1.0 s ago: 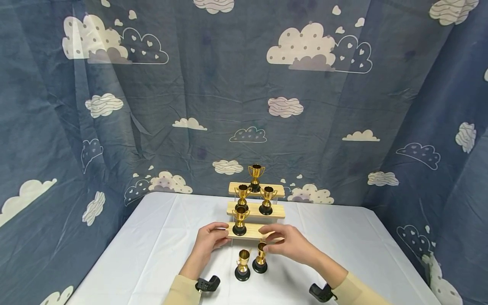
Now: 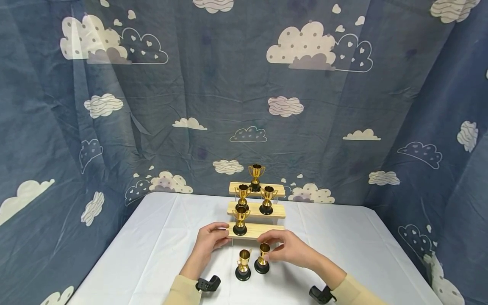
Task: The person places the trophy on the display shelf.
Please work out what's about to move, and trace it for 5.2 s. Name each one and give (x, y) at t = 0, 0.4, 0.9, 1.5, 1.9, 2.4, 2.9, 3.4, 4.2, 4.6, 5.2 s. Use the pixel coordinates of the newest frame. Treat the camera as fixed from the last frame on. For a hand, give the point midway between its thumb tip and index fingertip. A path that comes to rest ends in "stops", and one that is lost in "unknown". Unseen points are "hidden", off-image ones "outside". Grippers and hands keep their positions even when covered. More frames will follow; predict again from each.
small gold trophy with black base: (263, 258) (265, 260) (265, 259) (266, 255) (266, 251) (265, 246) (264, 238) (263, 232) (262, 224) stops
right hand: (267, 247) (269, 250) (269, 248) (270, 244) (270, 240) (269, 234) (269, 227) (267, 221) (267, 214) stops

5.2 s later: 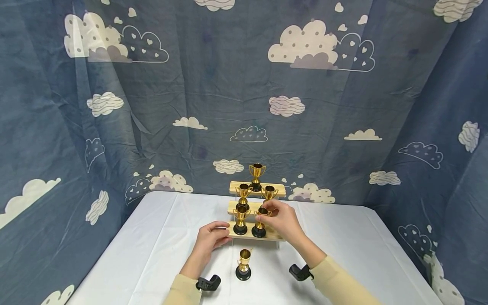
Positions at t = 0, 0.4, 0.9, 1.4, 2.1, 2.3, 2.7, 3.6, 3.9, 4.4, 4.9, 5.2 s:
right hand: (266, 212) (264, 212) (264, 212) (263, 212) (266, 210) (267, 210) (272, 208) (272, 218) (267, 225) (261, 234) (255, 243) (252, 247)

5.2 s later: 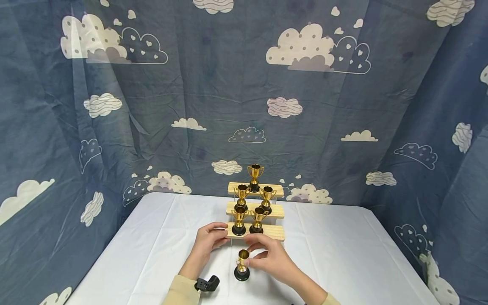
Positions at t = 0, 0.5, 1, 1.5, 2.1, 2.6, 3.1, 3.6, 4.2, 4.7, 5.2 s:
small gold trophy with black base: (242, 264) (243, 264) (243, 265) (245, 265) (248, 262) (254, 253) (260, 247) (265, 242) (271, 237) (276, 232) (277, 228)
right hand: (251, 247) (247, 253) (248, 255) (249, 254) (253, 250) (259, 243) (265, 235) (271, 230) (276, 225) (280, 221) (282, 217)

